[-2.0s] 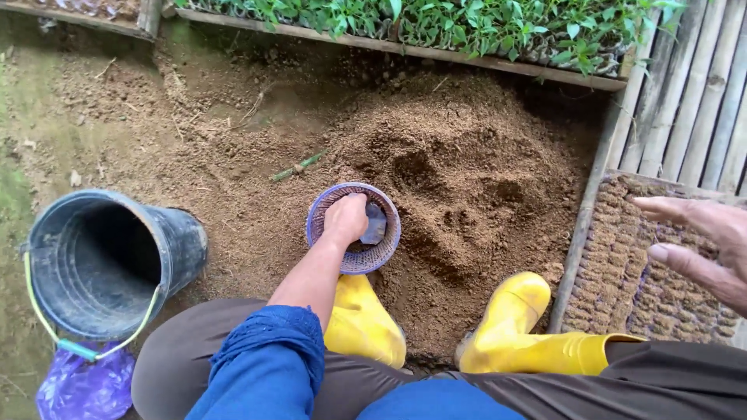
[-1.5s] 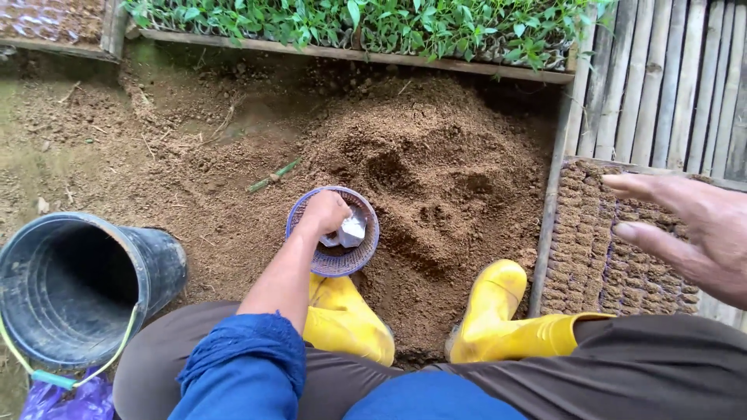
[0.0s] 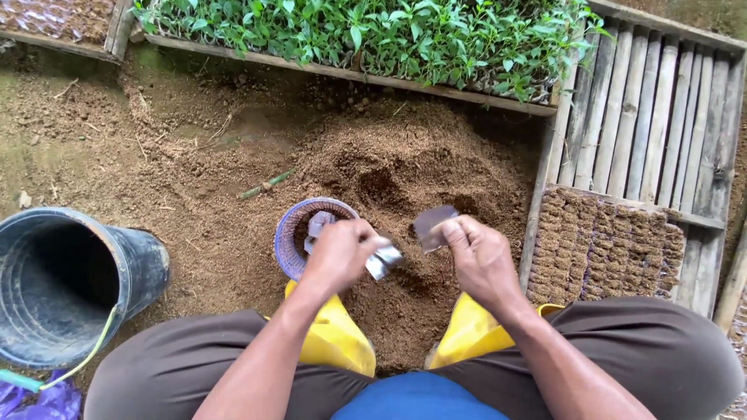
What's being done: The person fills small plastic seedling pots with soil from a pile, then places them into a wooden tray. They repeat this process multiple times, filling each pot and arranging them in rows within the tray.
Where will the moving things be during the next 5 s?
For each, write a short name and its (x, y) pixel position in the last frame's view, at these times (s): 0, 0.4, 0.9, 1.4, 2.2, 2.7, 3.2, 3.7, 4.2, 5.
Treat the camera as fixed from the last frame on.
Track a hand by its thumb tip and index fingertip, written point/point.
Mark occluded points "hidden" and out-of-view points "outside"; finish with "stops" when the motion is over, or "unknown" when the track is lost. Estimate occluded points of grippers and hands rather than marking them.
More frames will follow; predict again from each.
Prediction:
small translucent plastic seedling bag: (435, 226) (441, 230) (423, 259) (427, 230) (426, 259) (445, 219) (441, 232) (420, 255) (421, 259) (428, 257)
small translucent plastic seedling bag: (382, 259) (341, 247) (341, 247) (341, 247) (341, 247) hidden hidden hidden hidden hidden
small translucent plastic seedling bag: (435, 229) (442, 233) (424, 263) (428, 233) (430, 270) (425, 256) (345, 245) (354, 251) stops
left hand: (378, 239)/(377, 246) (327, 235)/(312, 214) (430, 250)/(431, 246) (426, 243)/(424, 236) (426, 234)/(429, 262) (426, 242)/(417, 253) (340, 229)/(319, 209) (436, 241)/(436, 234) (427, 228)/(429, 245) (438, 239)/(438, 242)
right hand: (449, 222)/(431, 241) (451, 229)/(438, 244) (431, 253)/(431, 262) (438, 233)/(435, 234) (430, 242)/(426, 264) (466, 216)/(451, 230) (460, 228)/(449, 242) (434, 245)/(430, 256) (426, 242)/(426, 255) (433, 239)/(432, 246)

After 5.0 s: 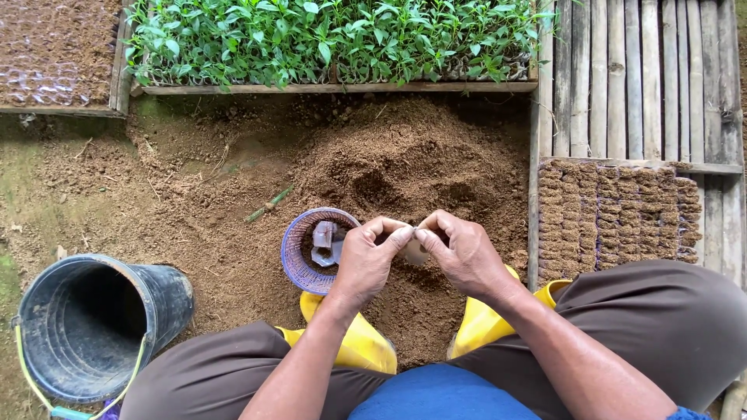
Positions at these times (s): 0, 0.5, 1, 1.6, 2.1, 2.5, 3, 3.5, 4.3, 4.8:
small translucent plastic seedling bag: (414, 247) (410, 247) (413, 243) (412, 235) (416, 228) (413, 224) (407, 224) (419, 225) stops
left hand: (420, 229)/(421, 231) (424, 227)/(414, 236) (422, 233)/(417, 231) (419, 232)/(409, 236) (409, 237)/(412, 236) (397, 232)/(400, 232) (400, 225)/(399, 226) (411, 230)/(409, 223) (416, 229)/(415, 228) (425, 241)/(423, 234)

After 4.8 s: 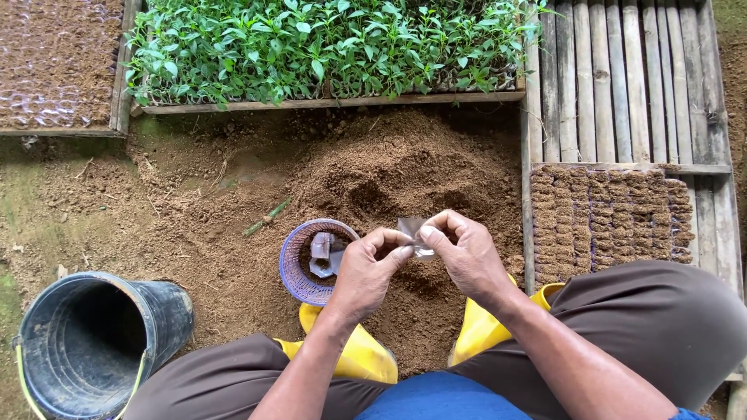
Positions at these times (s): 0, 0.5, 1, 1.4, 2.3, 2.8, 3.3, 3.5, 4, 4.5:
left hand: (417, 248)/(416, 241) (414, 252)/(419, 228) (426, 261)/(418, 223) (403, 234)/(405, 232) (408, 240)/(409, 219) (407, 240)/(411, 224) (420, 255)/(424, 246) (424, 261)/(424, 251) (425, 262)/(426, 252) (398, 236)/(402, 240)
right hand: (418, 229)/(418, 234) (423, 226)/(417, 237) (426, 226)/(420, 242) (431, 223)/(418, 223) (414, 238)/(413, 239) (416, 231)/(414, 232) (420, 223)/(417, 239) (425, 221)/(422, 235) (425, 224)/(424, 238) (422, 233)/(415, 214)

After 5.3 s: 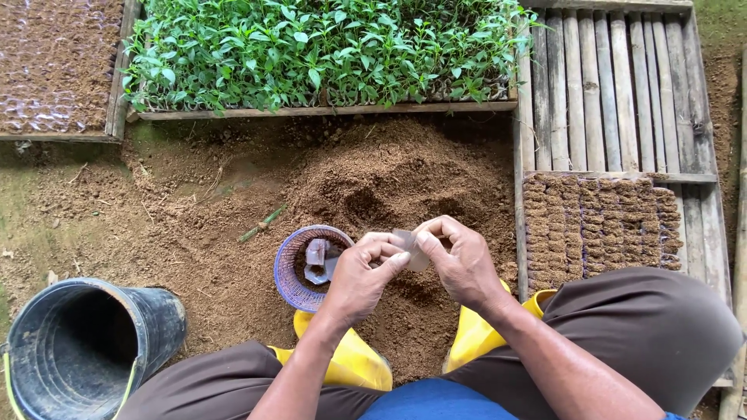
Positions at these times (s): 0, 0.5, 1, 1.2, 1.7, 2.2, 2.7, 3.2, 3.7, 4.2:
small translucent plastic seedling bag: (411, 249) (408, 247) (409, 250) (411, 248) (411, 249) (411, 250) (408, 245) (407, 246) (409, 249) (381, 233)
left hand: (411, 255)/(408, 255) (400, 254)/(401, 240) (400, 264)/(409, 237) (401, 264)/(409, 233) (398, 266)/(404, 231) (394, 270)/(411, 234) (394, 270)/(408, 230) (401, 271)/(406, 233) (399, 275)/(403, 234) (371, 259)/(380, 223)
right hand: (416, 235)/(416, 247) (416, 234)/(414, 242) (419, 234)/(417, 243) (423, 233)/(420, 242) (423, 234)/(421, 243) (420, 239)/(421, 254) (413, 255)/(418, 261) (417, 255)/(421, 265) (420, 259)/(422, 258) (432, 224)/(425, 213)

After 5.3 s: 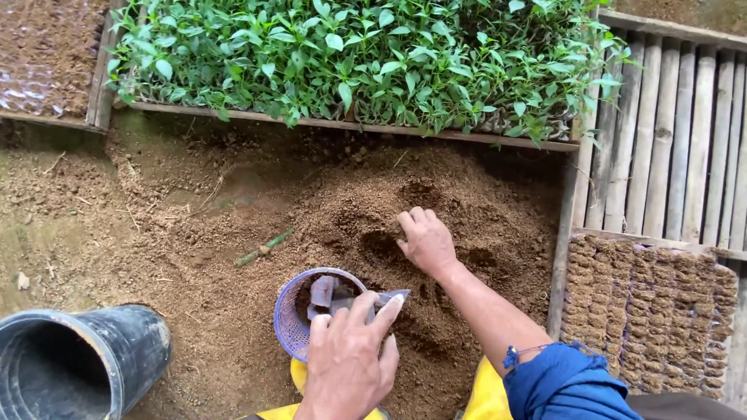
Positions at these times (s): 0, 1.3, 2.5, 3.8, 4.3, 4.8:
small translucent plastic seedling bag: (390, 300) (424, 323) (383, 285) (400, 293) stops
left hand: (393, 340)/(399, 300) (417, 357)/(424, 331) (375, 333)/(388, 289) (391, 337)/(401, 291) stops
right hand: (398, 239)/(402, 220) (451, 286)/(428, 302) (432, 282)/(436, 251) (427, 252)/(419, 249) (433, 249)/(424, 244) (427, 276)/(427, 258)

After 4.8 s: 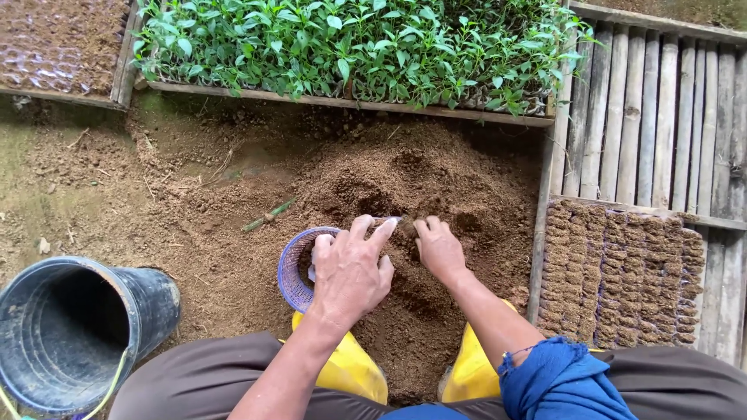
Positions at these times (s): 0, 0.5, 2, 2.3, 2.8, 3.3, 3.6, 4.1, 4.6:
small translucent plastic seedling bag: (389, 222) (401, 242) (406, 237) (408, 242) (402, 243) (403, 241) (406, 247) (404, 241) (411, 225)
left hand: (381, 259)/(391, 223) (392, 275)/(410, 246) (393, 270)/(412, 244) (396, 274)/(413, 246) (389, 274)/(406, 249) (390, 276)/(406, 251) (390, 277)/(405, 246) (389, 275)/(407, 248) (392, 261)/(388, 212)
right hand: (420, 241)/(419, 224) (443, 183)/(434, 206) (421, 235)/(420, 217) (423, 264)/(421, 250) (422, 230)/(406, 212) (419, 234)/(391, 222) (438, 241)/(405, 248) (427, 242)/(403, 229) (406, 235)/(398, 223)

